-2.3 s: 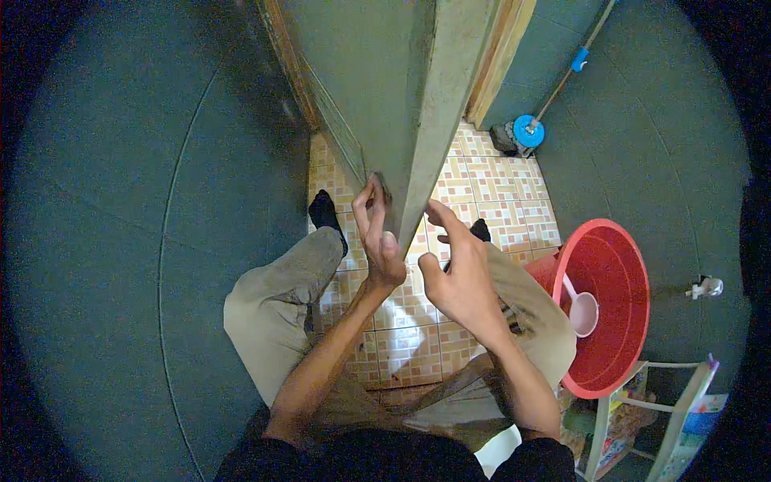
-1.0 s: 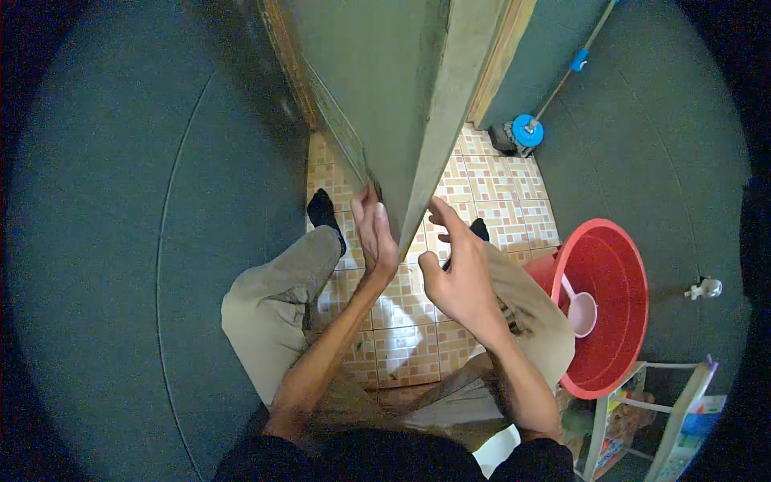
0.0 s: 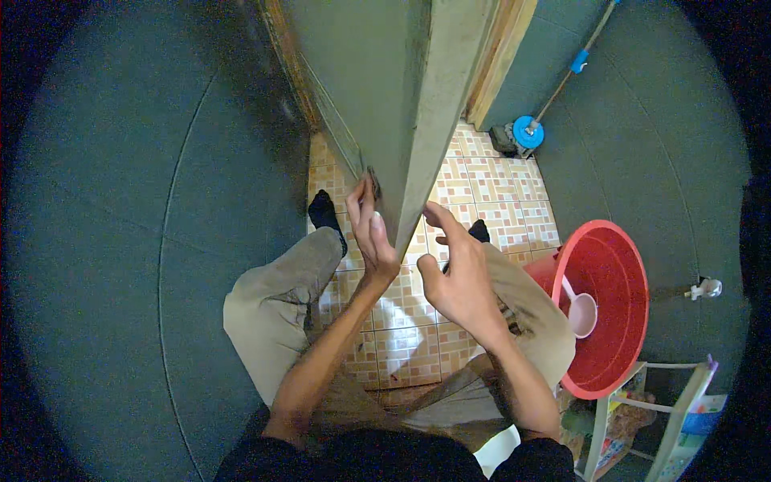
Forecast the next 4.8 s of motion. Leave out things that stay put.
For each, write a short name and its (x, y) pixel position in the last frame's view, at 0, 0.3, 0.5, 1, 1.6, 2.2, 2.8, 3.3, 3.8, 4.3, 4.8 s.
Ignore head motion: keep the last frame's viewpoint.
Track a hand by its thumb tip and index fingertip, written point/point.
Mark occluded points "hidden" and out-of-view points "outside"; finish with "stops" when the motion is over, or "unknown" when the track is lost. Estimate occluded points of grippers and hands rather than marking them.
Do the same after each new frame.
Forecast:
small dark scouring pad: (373, 183) (378, 214) (372, 197) (374, 196) (386, 184) (377, 183) (376, 191) (375, 192) (378, 193) (377, 193) (380, 199)
left hand: (379, 216)/(368, 177) (368, 214)/(380, 207) (369, 211)/(377, 203) (375, 212)/(368, 189) (386, 213)/(377, 185) (380, 204)/(371, 178) (378, 203)/(374, 188) (380, 205)/(373, 190) stops
right hand: (434, 256)/(433, 201) (429, 254)/(436, 206) (425, 249)/(429, 202) (429, 245)/(437, 205) (428, 240)/(440, 205) (430, 239)/(445, 195) (434, 231)/(448, 194) (434, 233)/(445, 193) (421, 242)/(442, 187) (419, 248)/(425, 196) (419, 246)/(434, 200)

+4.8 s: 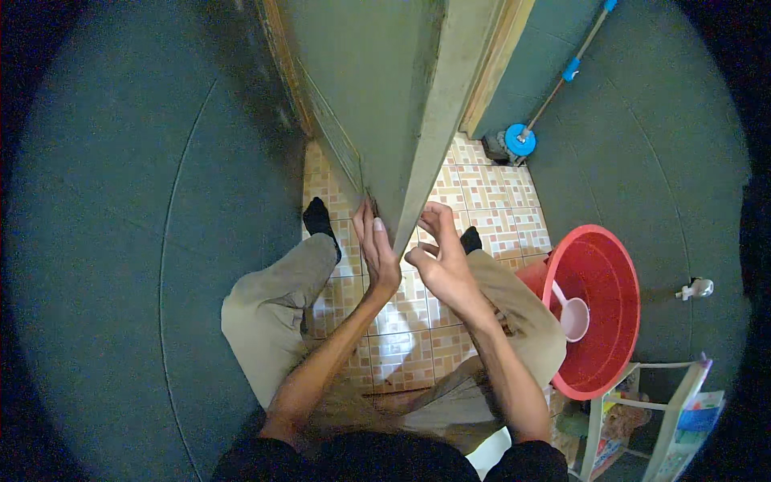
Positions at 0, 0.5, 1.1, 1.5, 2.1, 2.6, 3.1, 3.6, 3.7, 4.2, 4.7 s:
grey-green door with vent: (383, 101) (385, 98) (391, 99) (389, 100) (387, 100) (387, 102) (386, 101) (391, 102) (395, 104) (391, 101) (410, 76)
small dark scouring pad: (371, 204) (378, 195) (378, 207) (376, 202) (377, 206) (375, 204) (374, 200) (374, 198) (377, 199) (379, 195) (388, 191)
left hand: (375, 220)/(369, 198) (380, 220)/(371, 193) (377, 217)/(376, 203) (380, 220)/(374, 197) (379, 219)/(374, 198) (380, 219)/(370, 200) (380, 219)/(370, 195) (380, 216)/(369, 194) (383, 216)/(371, 195) (384, 221)/(373, 191) (399, 221)/(381, 188)
right hand: (410, 249)/(425, 204) (413, 244)/(433, 199) (421, 235)/(447, 194) (416, 240)/(434, 201) (416, 240)/(433, 196) (417, 238)/(432, 200) (414, 239)/(436, 195) (420, 238)/(432, 196) (418, 241)/(434, 191) (423, 238)/(430, 198) (438, 227)/(444, 186)

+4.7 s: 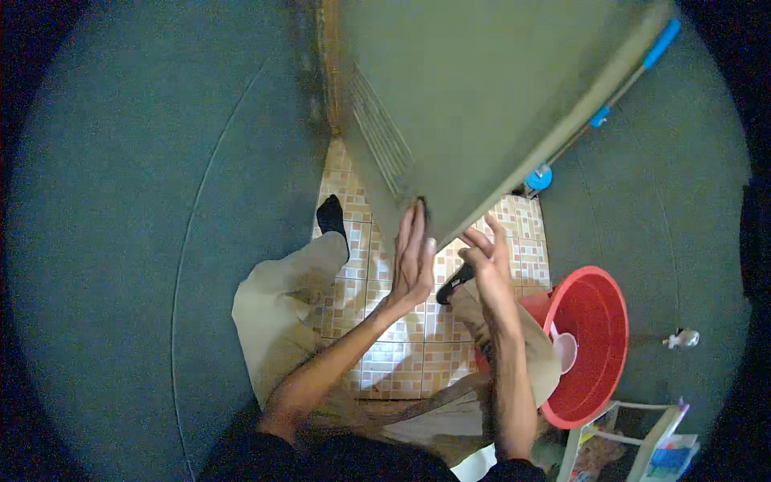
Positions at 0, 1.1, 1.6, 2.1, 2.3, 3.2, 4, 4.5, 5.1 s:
grey-green door with vent: (464, 102) (468, 68) (476, 71) (469, 70) (470, 71) (470, 70) (465, 73) stops
small dark scouring pad: (422, 208) (434, 194) (436, 198) (434, 198) (441, 195) (436, 199) (430, 196) stops
left hand: (429, 239)/(415, 204) (452, 215)/(433, 188) (458, 222)/(436, 192) (455, 218)/(431, 193) (459, 223)/(437, 192) (463, 223)/(437, 194) (456, 224)/(428, 191) stops
right hand: (465, 251)/(475, 213) (480, 236)/(481, 207) (498, 237)/(502, 211) (483, 237)/(481, 206) (486, 236)/(489, 206) (491, 236)/(498, 210) (480, 240)/(488, 206) stops

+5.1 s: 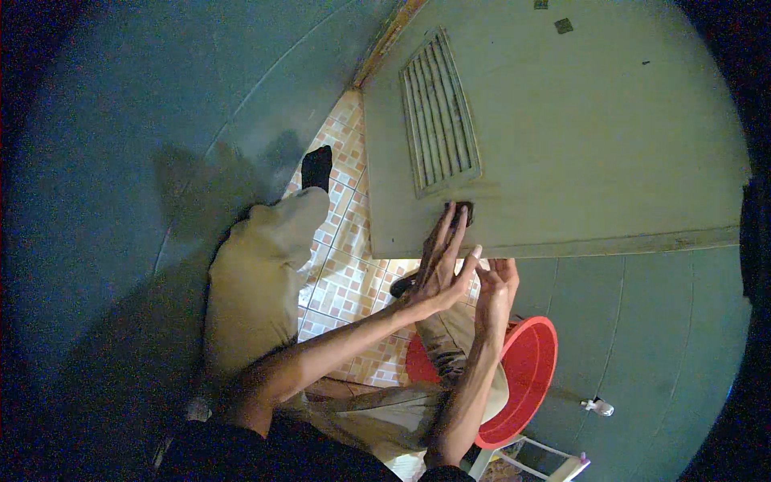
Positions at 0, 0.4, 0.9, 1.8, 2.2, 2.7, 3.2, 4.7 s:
small dark scouring pad: (461, 212) (458, 213) (465, 212) (438, 216) (456, 213) stops
left hand: (476, 250)/(459, 207) (476, 249)/(455, 206) (477, 250)/(463, 207) (460, 237)/(434, 211) (470, 249)/(455, 208) stops

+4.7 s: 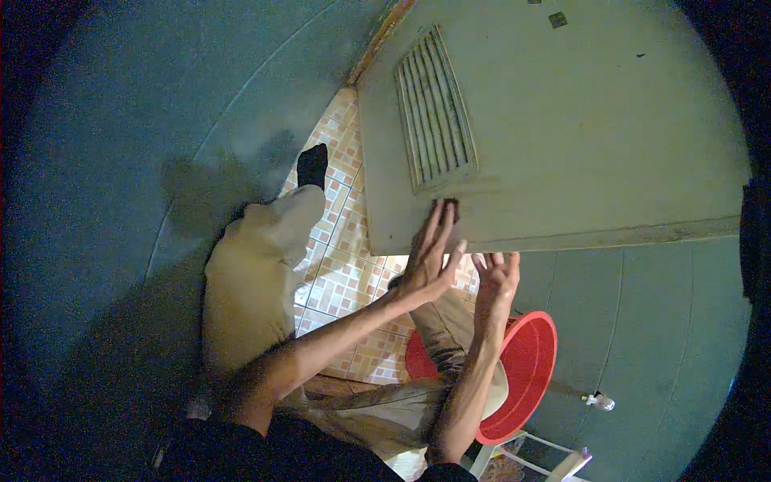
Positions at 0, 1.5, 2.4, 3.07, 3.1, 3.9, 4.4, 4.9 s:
small dark scouring pad: (449, 210) (431, 214) (452, 212) (434, 210) (437, 210) (449, 205) (464, 205) (474, 203)
left hand: (466, 247)/(451, 204) (453, 237)/(433, 207) (466, 247)/(450, 206) (454, 229)/(430, 203) (458, 232)/(434, 203) (473, 238)/(447, 200) (479, 244)/(463, 199) (483, 246)/(474, 199)
right hand: (492, 264)/(508, 233) (492, 263)/(511, 237) (498, 261)/(503, 248) (497, 260)/(506, 241) (498, 261)/(506, 242) (493, 265)/(504, 231) (500, 264)/(507, 233) (490, 262)/(500, 232)

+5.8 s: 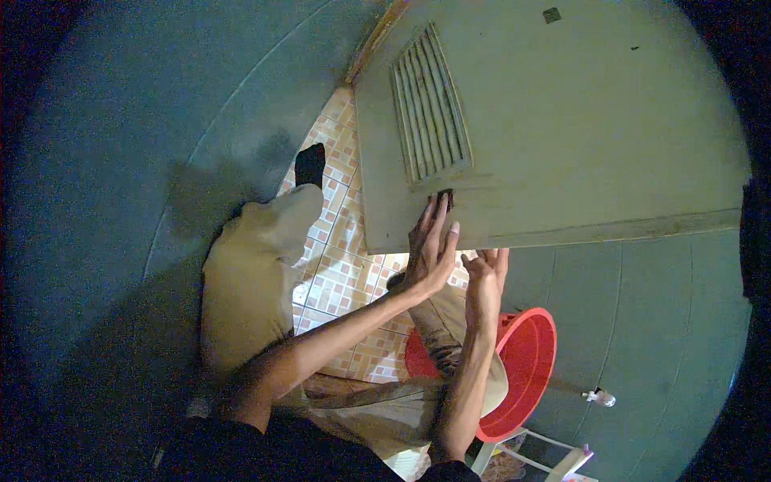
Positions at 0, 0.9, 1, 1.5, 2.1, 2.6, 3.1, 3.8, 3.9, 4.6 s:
small dark scouring pad: (445, 200) (441, 199) (460, 203) (464, 206) (454, 205) (465, 207) (435, 203) (460, 212) (444, 211) (435, 204)
left hand: (456, 226)/(441, 194) (457, 225)/(438, 193) (468, 235)/(453, 196) (471, 242)/(459, 199) (464, 235)/(448, 198) (476, 245)/(467, 202) (450, 230)/(439, 197) (465, 245)/(457, 205) (459, 241)/(447, 203) (452, 235)/(438, 197)
right hand: (483, 257)/(499, 229) (492, 256)/(501, 239) (494, 260)/(507, 241) (494, 266)/(502, 241) (489, 266)/(500, 246) (486, 252)/(498, 231) (497, 262)/(508, 239) (497, 256)/(509, 227) (505, 257)/(515, 231) (497, 263)/(507, 235)

